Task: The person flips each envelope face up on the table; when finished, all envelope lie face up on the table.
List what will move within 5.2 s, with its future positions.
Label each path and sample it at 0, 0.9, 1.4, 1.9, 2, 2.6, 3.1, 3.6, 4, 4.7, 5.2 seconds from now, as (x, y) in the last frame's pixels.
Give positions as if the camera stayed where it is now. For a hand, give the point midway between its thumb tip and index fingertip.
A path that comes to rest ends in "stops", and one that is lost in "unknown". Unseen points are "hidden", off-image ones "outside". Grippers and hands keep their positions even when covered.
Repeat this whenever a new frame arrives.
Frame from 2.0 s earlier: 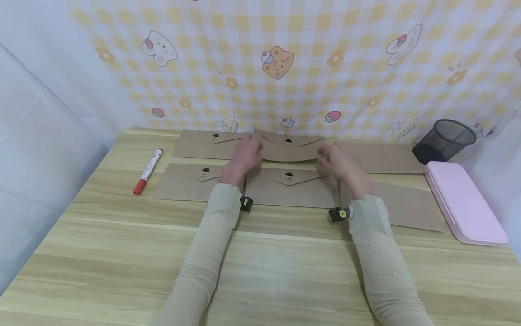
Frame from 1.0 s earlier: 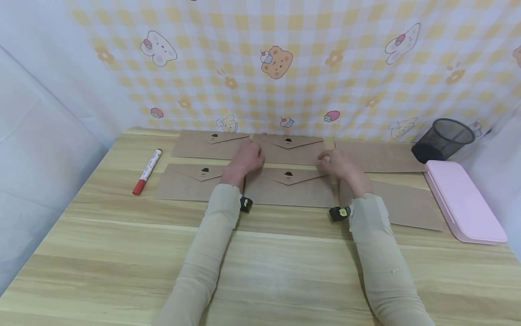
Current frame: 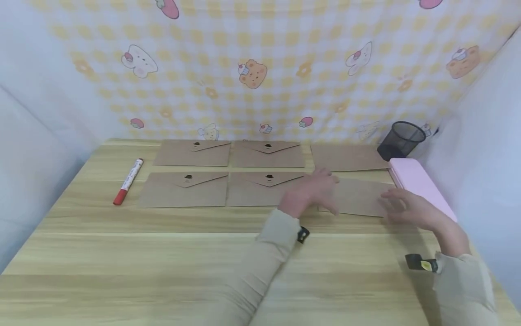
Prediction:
brown paper envelope: (359, 197) (360, 196) (358, 188) (363, 182) (363, 181) (366, 177) (367, 180) (363, 181) (363, 182) (357, 192) (355, 190)
left hand: (333, 196) (328, 208) (324, 184) (321, 179) (320, 178) (323, 174) (324, 170) (324, 177) (324, 174) (327, 203) (326, 203)
right hand: (381, 207) (389, 210) (403, 189) (407, 177) (405, 177) (403, 171) (406, 170) (399, 173) (397, 176) (384, 196) (384, 198)

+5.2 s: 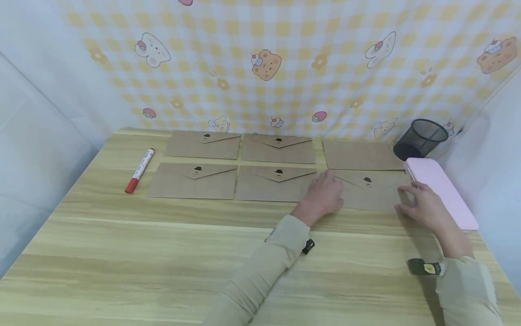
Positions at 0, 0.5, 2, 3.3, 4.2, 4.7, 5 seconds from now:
brown paper envelope: (363, 155) (363, 155) (363, 155) (366, 150) (377, 136) (366, 152) (346, 160)
left hand: (338, 201) (344, 201) (332, 158) (334, 158) (338, 130) (315, 142) (297, 150)
right hand: (399, 199) (397, 200) (395, 167) (386, 165) (416, 137) (409, 137) (387, 148)

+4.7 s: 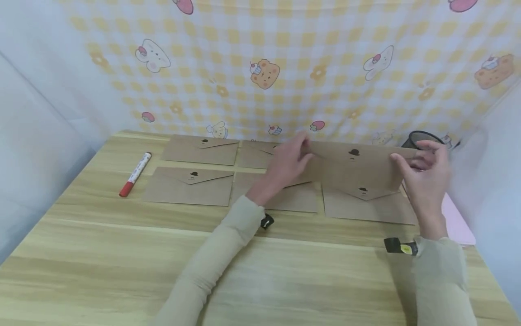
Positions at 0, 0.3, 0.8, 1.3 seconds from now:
brown paper envelope: (357, 167) (336, 173) (323, 160) hidden
left hand: (311, 151) (294, 158) (282, 146) unknown
right hand: (405, 148) (383, 159) (355, 168) unknown

